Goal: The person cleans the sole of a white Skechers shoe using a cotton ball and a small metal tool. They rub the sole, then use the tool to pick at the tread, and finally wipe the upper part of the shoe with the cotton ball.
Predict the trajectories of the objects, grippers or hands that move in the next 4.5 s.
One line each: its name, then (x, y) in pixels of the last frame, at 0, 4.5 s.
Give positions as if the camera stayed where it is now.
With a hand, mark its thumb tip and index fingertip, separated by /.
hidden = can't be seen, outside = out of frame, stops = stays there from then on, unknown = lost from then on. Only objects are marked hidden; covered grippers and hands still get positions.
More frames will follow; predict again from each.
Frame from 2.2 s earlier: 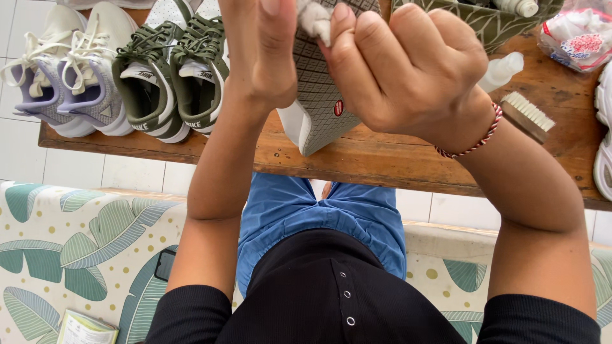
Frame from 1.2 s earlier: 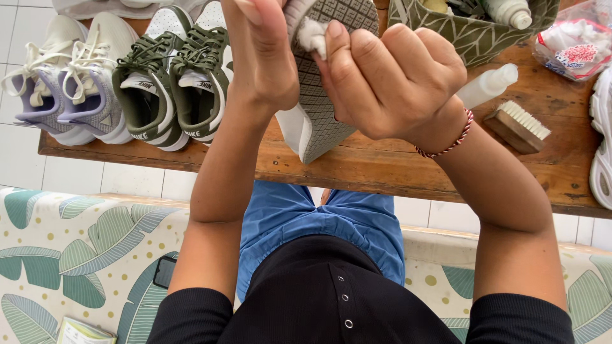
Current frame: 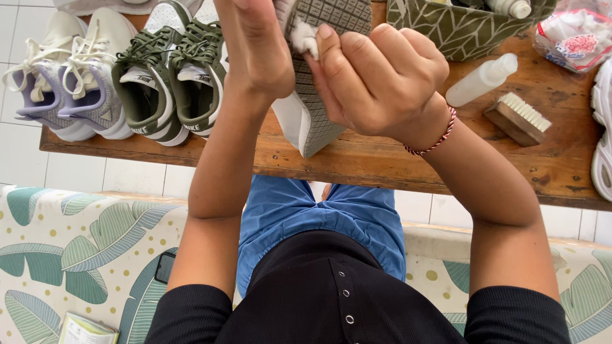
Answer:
white cotton ball: (304, 37) (395, 65)
right hand: (310, 60)/(325, 40) (411, 66)/(404, 85)

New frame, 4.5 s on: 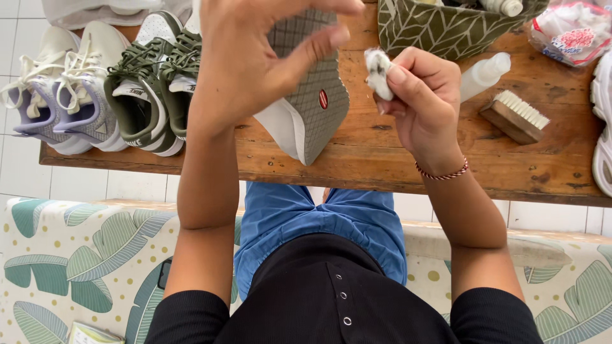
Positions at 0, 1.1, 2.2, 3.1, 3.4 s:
white sneaker with grey tread sole: (306, 86) (327, 82) (331, 88) (327, 91) (329, 98)
white cotton ball: (379, 73) (392, 68) (388, 81) (397, 91) (400, 92)
left hand: (354, 29)/(355, 15) (399, 96)/(378, 55) (392, 75)/(385, 79) (382, 88)/(378, 85) (385, 88)/(373, 94)
right hand: (394, 74)/(390, 92) (406, 105)/(401, 57) (404, 108)/(405, 79) (397, 112)/(409, 78) (401, 114)/(406, 95)

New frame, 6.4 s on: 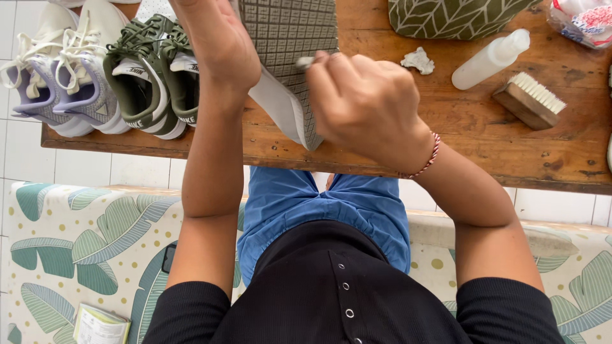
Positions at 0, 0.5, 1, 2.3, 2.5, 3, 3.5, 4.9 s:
white sneaker with grey tread sole: hidden hidden (307, 62) (311, 61) (313, 63) (314, 60) (307, 57) (325, 74)
white cotton ball: (305, 63) (362, 24) outside outside outside outside hidden outside
small thin metal tool: hidden hidden hidden outside outside outside outside (375, 8)
right hand: (316, 62)/(331, 92) (368, 26)/(366, 34) (365, 48)/(349, 37) (368, 9)/outside outside (357, 7)/outside outside/(394, 6) (392, 19)/outside

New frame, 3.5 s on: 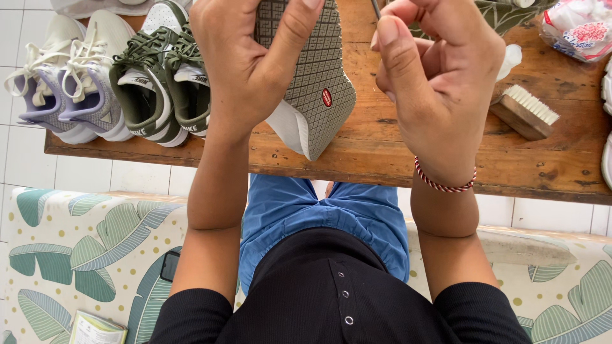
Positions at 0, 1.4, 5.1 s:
white sneaker with grey tread sole: (308, 76) (324, 93) hidden
white cotton ball: hidden (360, 15) (364, 77)
small thin metal tool: (377, 10) (372, 32) (386, 91)
left hand: outside/(300, 13) (344, 23)/(311, 52) unknown
right hand: (393, 21)/(389, 30) (387, 43)/(383, 5) (365, 81)/(374, 88)

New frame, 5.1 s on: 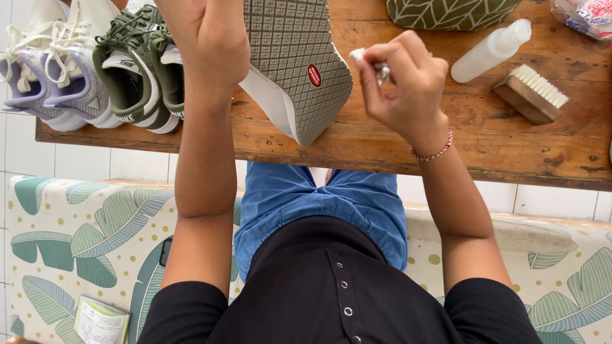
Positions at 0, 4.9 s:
white cotton ball: (358, 56) (366, 25)
right hand: (359, 60)/(368, 68) (370, 30)/(382, 47)

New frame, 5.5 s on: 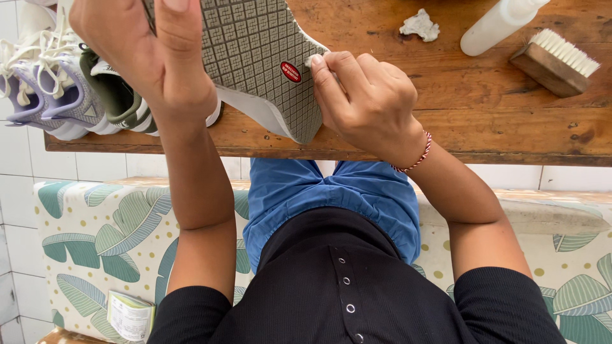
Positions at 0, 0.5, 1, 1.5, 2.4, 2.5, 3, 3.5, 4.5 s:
white sneaker with grey tread sole: (253, 53) (258, 42) (239, 28) (237, 33) (248, 72) (254, 71) (268, 61) (255, 56) (244, 49)
white cotton ball: (312, 61) (309, 60) (333, 50) (325, 52) (311, 102) (307, 101) (295, 96) (301, 103) (346, 62)
left hand: outside/(170, 25) outside outside (156, 52)/outside (160, 57)/(206, 47) (167, 44)/(199, 61) (184, 18)/(199, 56) (158, 2)/(175, 29) outside/(126, 41)
right hand: (317, 69)/(316, 68) (316, 64)/(320, 68) (339, 55)/(347, 60) (329, 60)/(344, 86) (317, 108)/(326, 112) (310, 114)/(319, 115) (302, 103)/(313, 104) (309, 109)/(318, 113) (347, 62)/(356, 78)

